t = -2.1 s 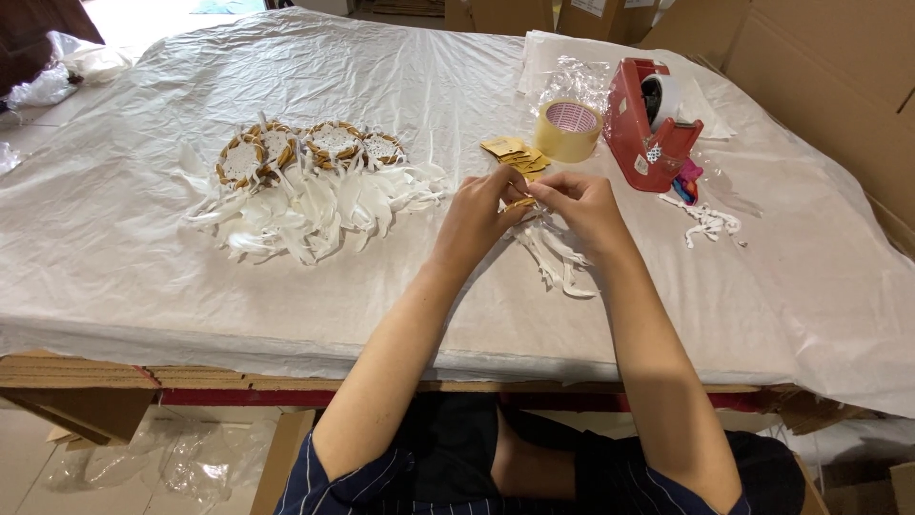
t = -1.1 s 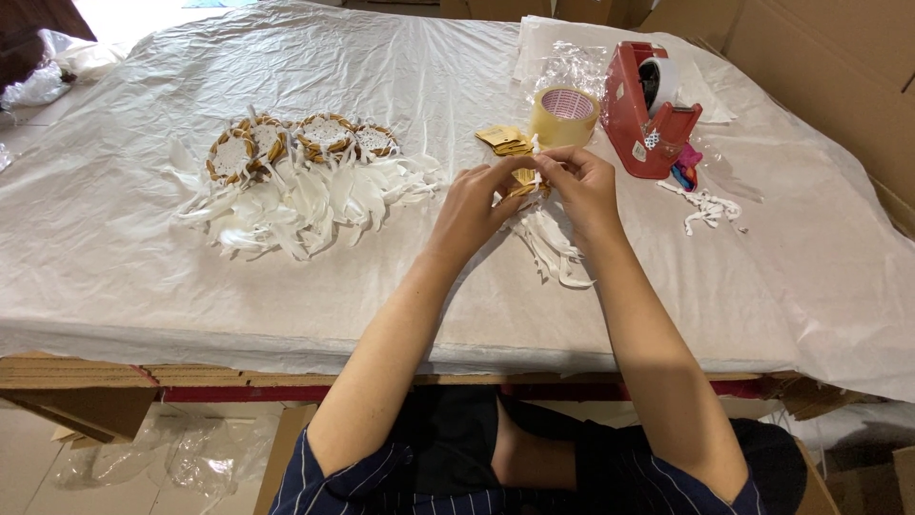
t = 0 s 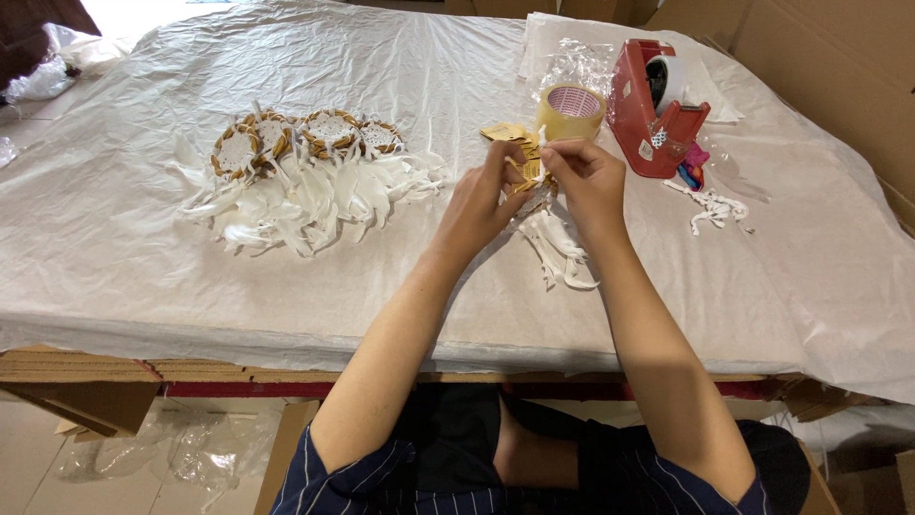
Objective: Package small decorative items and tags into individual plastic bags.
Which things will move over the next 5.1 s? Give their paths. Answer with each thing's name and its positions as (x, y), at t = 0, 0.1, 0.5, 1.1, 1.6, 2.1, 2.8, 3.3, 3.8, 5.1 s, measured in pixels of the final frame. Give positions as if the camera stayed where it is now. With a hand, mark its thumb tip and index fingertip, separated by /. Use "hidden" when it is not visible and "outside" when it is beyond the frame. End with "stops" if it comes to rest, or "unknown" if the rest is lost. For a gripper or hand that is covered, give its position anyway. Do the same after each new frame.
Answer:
white feathered dreamcatcher: (533, 199) (532, 201) (534, 198) (532, 209) (517, 204) (512, 203) (509, 201) (507, 204) (512, 209) (532, 197)
left hand: (530, 199)/(522, 159) (527, 201)/(517, 162) (529, 204)/(529, 165) (538, 186)/(537, 179) (523, 155)/(515, 152) (515, 161)/(514, 158) (505, 162)/(506, 157) (507, 159)/(505, 156) (518, 158)/(517, 152) (529, 191)/(532, 163)
right hand: (536, 151)/(544, 145) (528, 161)/(535, 154) (546, 147)/(552, 145) (532, 155)/(536, 152) (524, 162)/(528, 148) (510, 186)/(533, 148) (503, 183)/(522, 165) (504, 184)/(524, 168) (507, 166)/(508, 161) (557, 145)/(555, 146)

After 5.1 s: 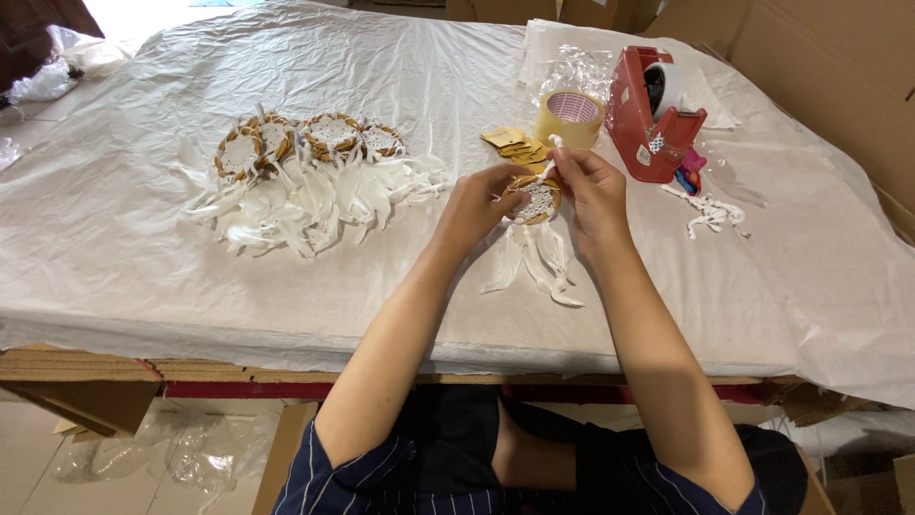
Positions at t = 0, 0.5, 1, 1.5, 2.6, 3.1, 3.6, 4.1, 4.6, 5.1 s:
white feathered dreamcatcher: (532, 202) (528, 201) (530, 202) (525, 220) (543, 201) (553, 207) (540, 209) (540, 216) (504, 212) (535, 205)
yellow paper tag: (526, 182) (541, 178) (543, 191) (523, 197) (534, 174) (548, 178) (540, 179) (529, 191) (503, 192) (528, 190)
left hand: (529, 196)/(532, 168) (524, 179)/(524, 167) (525, 172)/(518, 146) (524, 180)/(518, 163) (507, 161)/(496, 161) (530, 187)/(520, 175) (520, 182)/(505, 182) (519, 198)/(512, 187) (495, 207)/(482, 193) (500, 183)/(505, 176)
right hand: (557, 151)/(555, 152) (552, 149)/(552, 150) (555, 151)/(559, 148) (538, 161)/(543, 155) (547, 168)/(558, 161) (560, 176)/(573, 169) (552, 178)/(566, 171) (557, 162)/(541, 170) (513, 163)/(518, 160) (542, 148)/(537, 146)

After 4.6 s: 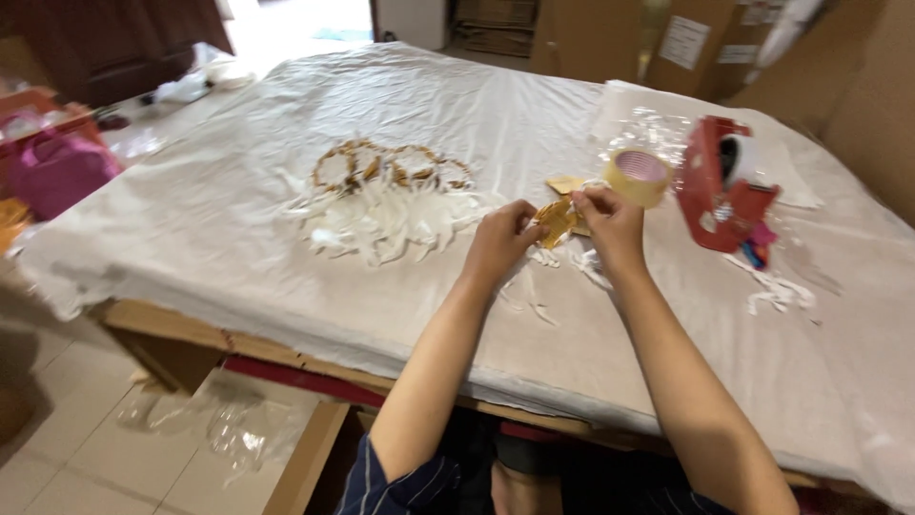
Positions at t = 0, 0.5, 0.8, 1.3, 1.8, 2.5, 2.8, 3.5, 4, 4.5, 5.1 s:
white feathered dreamcatcher: (555, 229) (585, 221) (577, 226) (567, 211) (484, 142) (312, 173) (320, 170) (336, 154) stops
yellow paper tag: (558, 219) (581, 219) hidden hidden hidden hidden hidden hidden hidden hidden hidden
small clear plastic bag: hidden hidden hidden hidden hidden hidden hidden hidden (667, 140) (668, 141) (642, 180)
left hand: (548, 230)/(538, 217) (555, 206)/(561, 202) (565, 221)/(561, 205) (553, 217)/(543, 209) (477, 164)/(458, 173) (382, 149)/(367, 132) (406, 158)/(381, 139) (541, 240)/(531, 208) (573, 304)/(564, 299) (572, 309)/(565, 304) (584, 219)/(540, 166)
right hand: (571, 193)/(576, 192) (600, 182)/(595, 180) (594, 183)/(583, 188) (578, 202)/(589, 194) (606, 195)/(611, 191) (595, 192)/(594, 192) (576, 200)/(576, 194) (670, 171)/(666, 165) (657, 163)/(664, 132) (699, 130)/(703, 125) (667, 142)/(679, 130)

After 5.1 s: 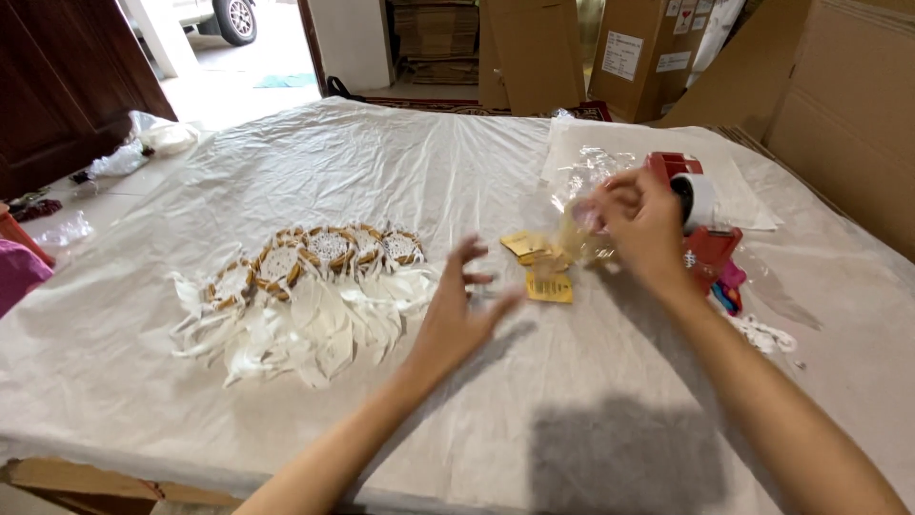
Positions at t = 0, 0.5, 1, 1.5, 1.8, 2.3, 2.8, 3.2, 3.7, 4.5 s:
small clear plastic bag: (579, 236) (519, 279) (515, 270) (518, 273) (516, 282) (523, 279) (519, 275) (518, 278) (511, 285) (495, 261)
left hand: (523, 296)/(473, 239) (505, 255)/(498, 251) (495, 256)/(486, 237) (499, 262)/(493, 242) (513, 276)/(510, 252) (507, 264)/(501, 245) (499, 255)/(485, 243) (493, 255)/(478, 246) (492, 237)/(491, 251) (452, 218)/(457, 224)
right hand: (597, 197)/(606, 185) (563, 249)/(548, 245) (557, 260)/(564, 244) (548, 274)/(559, 245) (538, 282)/(544, 250) (534, 278)/(549, 238) (551, 264)/(548, 247) (557, 260)/(556, 257) (547, 269)/(544, 263) (551, 261)/(548, 245)

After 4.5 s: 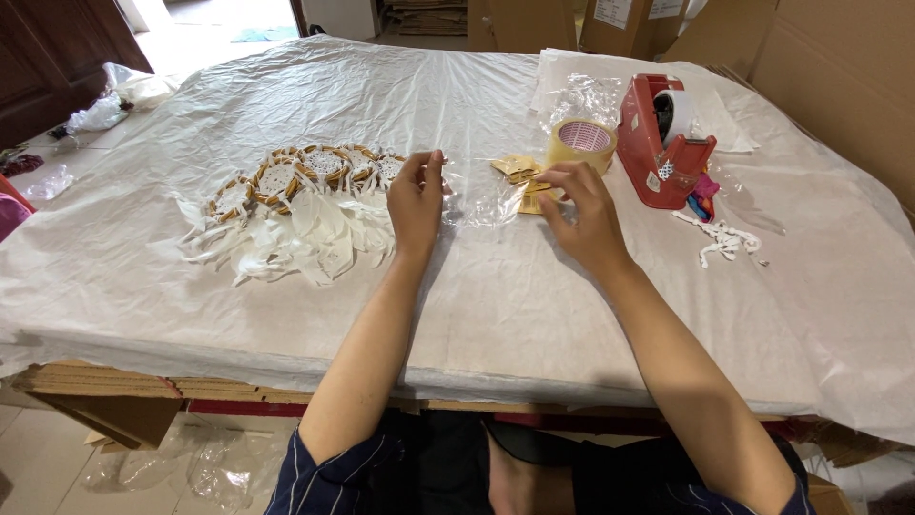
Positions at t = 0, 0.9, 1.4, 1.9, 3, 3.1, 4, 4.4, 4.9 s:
small clear plastic bag: (483, 199) (482, 200) (473, 202) (478, 213) (476, 218) (474, 220) (482, 236) (488, 252) (505, 256)
left hand: (439, 155)/(445, 162) (451, 153)/(462, 162) (439, 156)/(446, 166) (455, 163)/(459, 184) (452, 160)/(457, 175) (457, 162)/(461, 177) (468, 194)/(457, 203) (475, 211)/(469, 212) (465, 216)/(460, 211)
right hand: (538, 196)/(536, 180) (504, 230)/(507, 214) (496, 241)/(491, 215) (492, 235)/(481, 229) (516, 217)/(514, 202) (512, 218)/(510, 197) (527, 220)/(527, 210) (426, 182)/(419, 165) (343, 176)/(364, 142)

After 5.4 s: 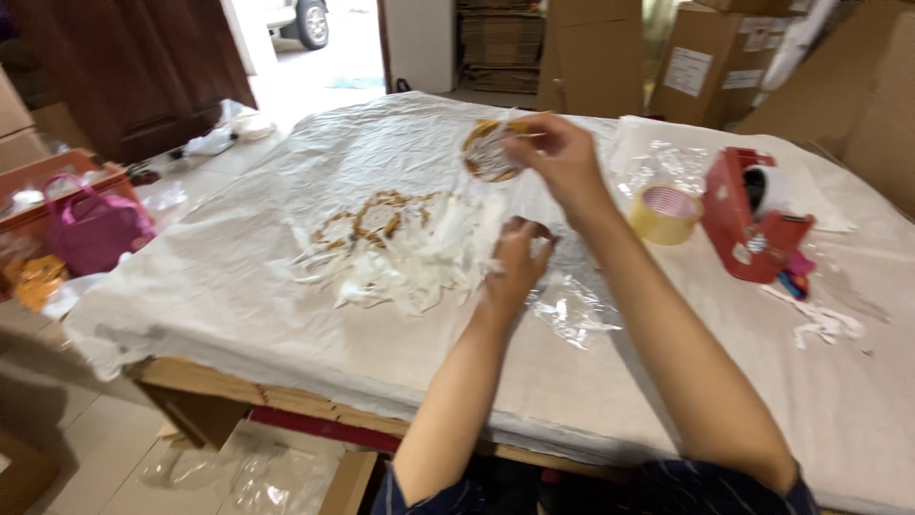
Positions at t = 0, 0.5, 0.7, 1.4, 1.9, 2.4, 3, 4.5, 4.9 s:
small clear plastic bag: (572, 300) (623, 334) stops
white feathered dreamcatcher: (493, 150) (675, 232) (624, 259) (572, 222) (618, 251) (740, 197) (663, 225) (615, 286) (607, 297)
left hand: (556, 241)/(548, 235) (567, 219)/(562, 207) (610, 251)/(599, 231) (543, 208)/(537, 208) (596, 251)/(577, 225) (586, 268)/(586, 256) (605, 253)/(600, 234) (602, 268)/(605, 239) (600, 275)/(572, 196)
right hand: (498, 144)/(511, 123) (667, 217)/(680, 199) (609, 252)/(618, 223) (638, 240)/(631, 223) (610, 250)/(614, 230) (755, 194)/(754, 195) (657, 215)/(665, 207) (596, 260)/(595, 233) (602, 265)/(591, 255)

